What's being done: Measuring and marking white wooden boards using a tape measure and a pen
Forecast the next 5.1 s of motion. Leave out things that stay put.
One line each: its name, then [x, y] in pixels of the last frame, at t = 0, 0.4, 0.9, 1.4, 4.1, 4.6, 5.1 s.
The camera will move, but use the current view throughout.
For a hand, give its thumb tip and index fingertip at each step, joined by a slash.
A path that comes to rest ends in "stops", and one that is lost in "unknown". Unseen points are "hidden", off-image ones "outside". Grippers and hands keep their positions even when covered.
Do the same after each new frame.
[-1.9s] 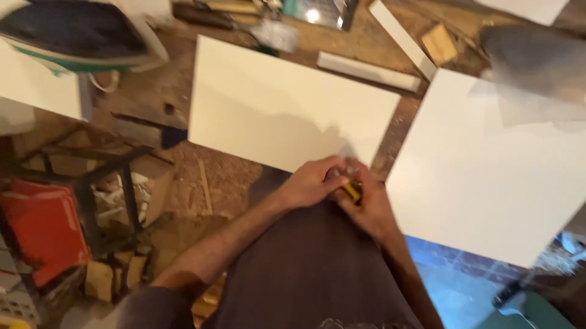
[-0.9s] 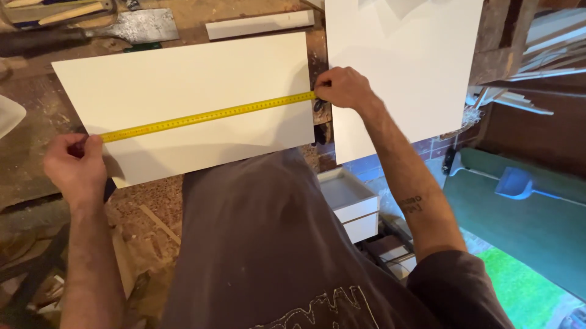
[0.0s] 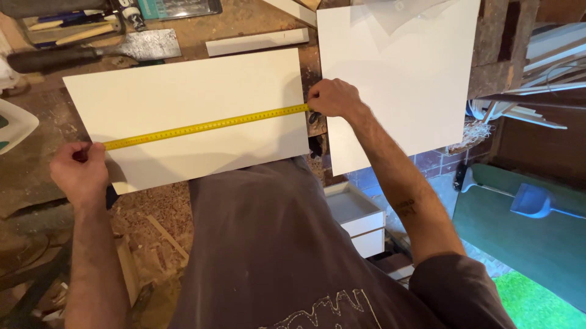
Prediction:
yellow tape measure: [314, 107] [312, 110] [251, 167] [306, 176] [236, 225] outside outside
white rectangular board: [197, 119] [197, 119] [197, 119] [196, 116] [263, 106] stops
left hand: [95, 144]/[90, 146] [94, 144]/[90, 146] [146, 164]/[144, 160] [110, 163]/[95, 161] outside outside outside
right hand: [316, 102]/[309, 106] [313, 107]/[306, 107] [240, 166]/[247, 167] [289, 153]/[300, 151] [216, 214]/[211, 212] outside outside

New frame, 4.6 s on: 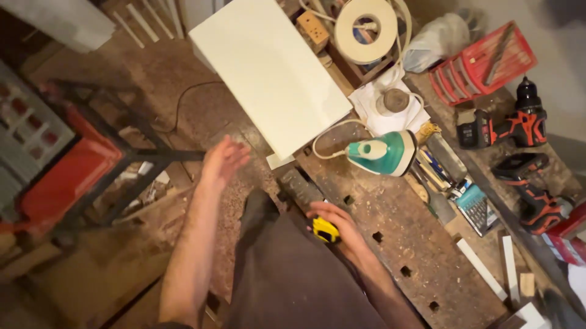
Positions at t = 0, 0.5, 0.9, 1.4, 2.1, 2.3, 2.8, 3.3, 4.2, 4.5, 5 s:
yellow tape measure: [324, 229] [289, 166] [278, 167] [252, 200] outside outside outside outside outside outside outside
stack of white boards: [270, 75] [267, 68] [258, 73] [222, 76] [348, 276] [366, 276] [467, 309] [421, 283] [421, 267] [421, 269] [415, 262]
left hand: [230, 136]/[235, 143] [237, 73]/[232, 79] [221, 72]/[227, 70] [171, 114]/[183, 93] [306, 322]/[319, 299] [342, 319]/[353, 293] outside [512, 324]/[501, 305] [487, 287]/[485, 267] [474, 258]/[488, 242] [450, 227]/[451, 213]
right hand: [321, 213]/[313, 204] [291, 150]/[291, 151] [286, 149]/[286, 149] [258, 177]/[266, 169] outside outside outside outside outside outside outside

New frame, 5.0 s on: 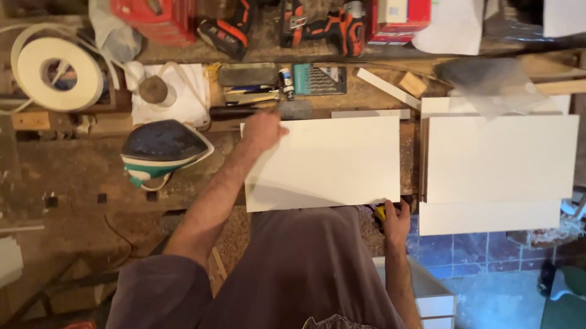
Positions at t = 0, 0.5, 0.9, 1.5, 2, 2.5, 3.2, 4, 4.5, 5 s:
yellow tape measure: [381, 214] [385, 252] [405, 222] [437, 225] [428, 208] [427, 209] [429, 208] [441, 199] [439, 200] [431, 203]
stack of white boards: [323, 163] [321, 162] [321, 162] [321, 162] [321, 162] [321, 162] [321, 162] [345, 161] [359, 160] [368, 158]
black pen: hidden hidden [380, 157] [419, 110] [430, 111] [427, 115] [428, 118] [426, 120] [422, 119] [422, 115]
left hand: [287, 128]/[278, 116] [270, 97]/[267, 102] [379, 163]/[392, 159] [420, 120]/[432, 112] [433, 125]/[435, 122] [431, 126]/[433, 124] [437, 129]/[433, 124] [432, 126]/[431, 122] [431, 125]/[425, 122] [431, 124]/[430, 119]
right hand: [388, 202]/[398, 200] [393, 232]/[392, 231] [426, 210]/[426, 201] [423, 220]/[413, 219] [420, 204]/[408, 205] [421, 203]/[411, 208] [424, 200]/[416, 203] [434, 199]/[435, 192] [435, 197]/[432, 193] [419, 200]/[413, 205]

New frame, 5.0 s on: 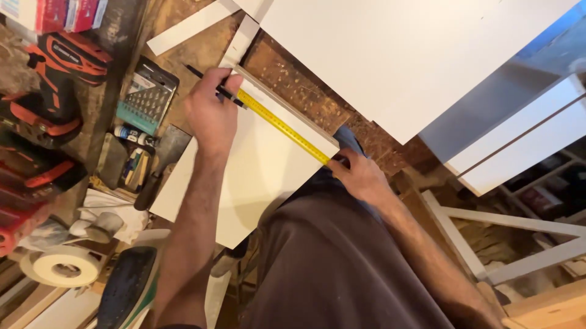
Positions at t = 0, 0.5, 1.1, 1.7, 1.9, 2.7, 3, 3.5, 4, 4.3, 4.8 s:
yellow tape measure: [338, 165] [334, 170] [336, 166] [339, 166] [340, 167] [341, 163] [337, 165] [330, 185] [332, 186] [332, 185] [337, 182]
stack of white boards: [245, 157] [245, 157] [245, 157] [245, 157] [245, 157] [243, 162] [240, 163] [243, 167] [236, 155] [240, 150] [257, 145]
black pen: [217, 87] [227, 83] [233, 78] [236, 76] [233, 79] [220, 86] [212, 91] [145, 252] [157, 250] [155, 254] [184, 269]
left hand: [242, 76]/[234, 71] [236, 83]/[243, 84] [242, 88]/[247, 75] [251, 83]/[248, 76] [248, 77]/[245, 70] [237, 75]/[241, 72] [223, 81]/[226, 80] [159, 234]/[129, 243] [169, 246]/[141, 251] [164, 251]/[140, 252] [184, 258]/[172, 260]
right hand: [329, 162]/[338, 157] [327, 158]/[340, 169] [328, 155]/[337, 160] [329, 155]/[340, 161] [329, 155]/[339, 158] [338, 158]/[347, 151] [334, 158]/[339, 155] [306, 175]/[326, 164] [316, 177]/[325, 177] [319, 176]/[328, 180] [318, 172]/[329, 168]

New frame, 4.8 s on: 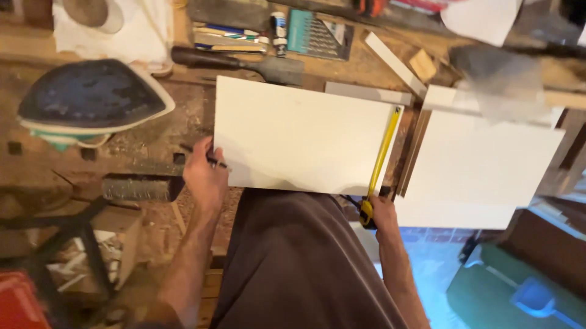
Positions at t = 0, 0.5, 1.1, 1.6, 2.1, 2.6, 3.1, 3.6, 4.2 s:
yellow tape measure: [366, 212] [376, 206] [405, 200] [420, 199] [424, 204] [417, 212] [407, 212] stops
black pen: [206, 156] [385, 104] [421, 104] [437, 106] [437, 106] [432, 109] [448, 107] [467, 120] [461, 123]
left hand: [219, 148]/[210, 137] [399, 113]/[401, 99] [430, 111]/[430, 106] [442, 112]/[446, 110] [442, 114]/[444, 114] [434, 112]/[435, 117] [461, 107]/[451, 109] [463, 132]/[463, 137] [462, 130]/[455, 136]
right hand: [366, 196]/[365, 200] [384, 194]/[379, 200] [395, 195]/[385, 201] [407, 195]/[401, 205] [412, 197]/[412, 211] [413, 204]/[405, 210] [413, 205]/[400, 206] stops

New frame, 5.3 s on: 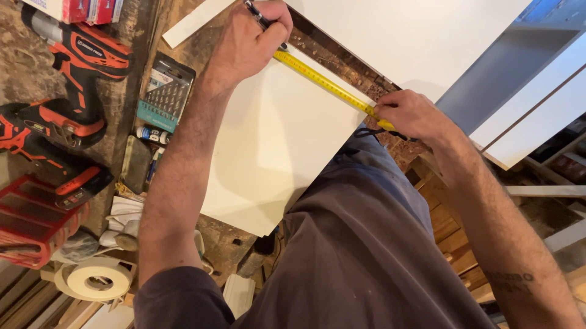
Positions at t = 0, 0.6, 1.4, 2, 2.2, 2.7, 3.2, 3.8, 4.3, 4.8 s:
yellow tape measure: [385, 122] [387, 121] [389, 105] [392, 104] [391, 103] [392, 102] [393, 103] [387, 104] [391, 104] [294, 223]
black pen: [266, 25] [282, 45] [340, 57] [348, 59] [347, 58] [347, 57] [340, 50] [243, 14] [254, 34] [180, 189]
left hand: [279, 26]/[282, 39] [305, 45]/[309, 54] [360, 58]/[363, 65] [366, 59]/[369, 66] [365, 59]/[368, 66] [366, 58]/[367, 66] [363, 49]/[368, 56] outside [270, 17]/[272, 25] [184, 178]/[187, 176]
right hand: [377, 106]/[371, 116] [386, 107]/[377, 117] [390, 99]/[383, 106] [393, 96]/[382, 98] [392, 96]/[383, 99] [394, 96]/[383, 100] [394, 97]/[384, 102] [391, 100]/[384, 105] [390, 105]/[379, 110] [299, 208]/[302, 214]

